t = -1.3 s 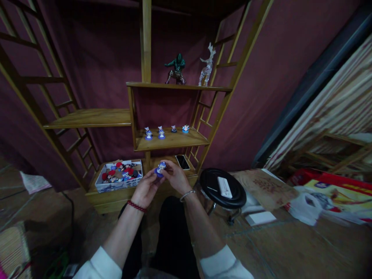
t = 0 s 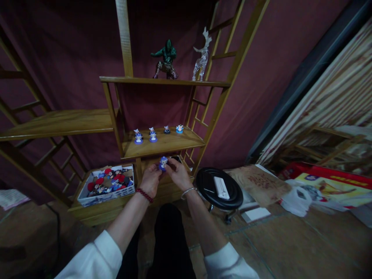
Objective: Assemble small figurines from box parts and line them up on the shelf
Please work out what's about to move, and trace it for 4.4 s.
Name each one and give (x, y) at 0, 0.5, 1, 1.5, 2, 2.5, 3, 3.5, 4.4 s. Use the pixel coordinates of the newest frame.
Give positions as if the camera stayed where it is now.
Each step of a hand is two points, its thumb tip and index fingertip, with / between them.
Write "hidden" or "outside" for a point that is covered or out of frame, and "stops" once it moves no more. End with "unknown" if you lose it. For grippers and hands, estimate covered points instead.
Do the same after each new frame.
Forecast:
small white and purple figurine on a round purple base: (163, 164) (166, 157) (170, 149) (173, 141) (172, 137) (170, 135) stops
left hand: (164, 171)/(163, 163) (167, 165)/(166, 157) (169, 156)/(168, 150) (170, 152)/(172, 143) (171, 148)/(172, 142) (174, 146)/(171, 140) (175, 142)/(170, 138) stops
right hand: (164, 166)/(163, 160) (166, 165)/(165, 154) (169, 156)/(168, 148) (171, 147)/(172, 141) (171, 143)/(172, 137) (170, 140)/(171, 135) stops

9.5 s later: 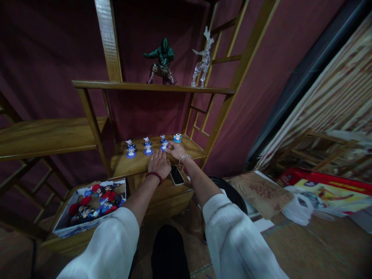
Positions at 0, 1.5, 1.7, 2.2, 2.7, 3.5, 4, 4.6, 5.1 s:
left hand: (168, 160)/(165, 152) (168, 160)/(164, 152) (168, 160)/(165, 152) (167, 168)/(165, 158) (152, 172)/(151, 160) (155, 169)/(149, 155) stops
right hand: (165, 150)/(165, 144) (167, 148)/(166, 144) (174, 146)/(172, 142) (171, 150)/(170, 152) (155, 154)/(154, 150) (153, 154)/(152, 152) (153, 155)/(151, 153) (153, 155)/(152, 153) (156, 154)/(155, 153)

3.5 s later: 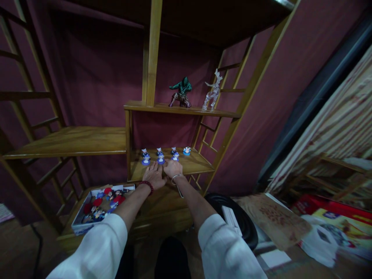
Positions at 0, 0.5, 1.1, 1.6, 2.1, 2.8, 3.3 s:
left hand: (167, 177)/(162, 164) (167, 177)/(162, 165) (167, 177)/(162, 164) (167, 178)/(162, 165) (166, 178)/(163, 166) (157, 196)/(160, 181) (135, 236)/(140, 223)
right hand: (166, 164)/(164, 162) (165, 164)/(164, 162) (166, 165)/(164, 163) (169, 164)/(167, 163) (170, 165)/(169, 164) (162, 191)/(159, 181) (141, 228)/(137, 224)

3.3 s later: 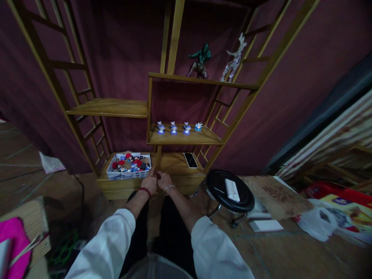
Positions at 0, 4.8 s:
right hand: (158, 177)/(155, 175) (139, 172)/(136, 171)

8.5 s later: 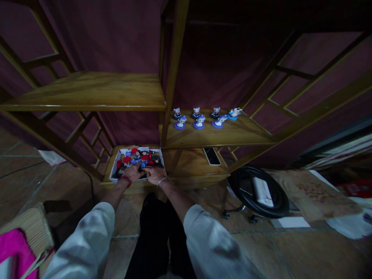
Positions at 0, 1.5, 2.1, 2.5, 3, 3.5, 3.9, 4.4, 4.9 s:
left hand: (145, 172)/(142, 166) (137, 167)/(138, 163) (136, 168)/(135, 167) stops
right hand: (148, 173)/(141, 169) (148, 173)/(145, 169) (147, 173)/(145, 171) (149, 168)/(143, 161) (149, 170)/(143, 161) (148, 167)/(144, 164) (148, 170)/(143, 162) (148, 168)/(145, 166) (149, 167)/(146, 166)

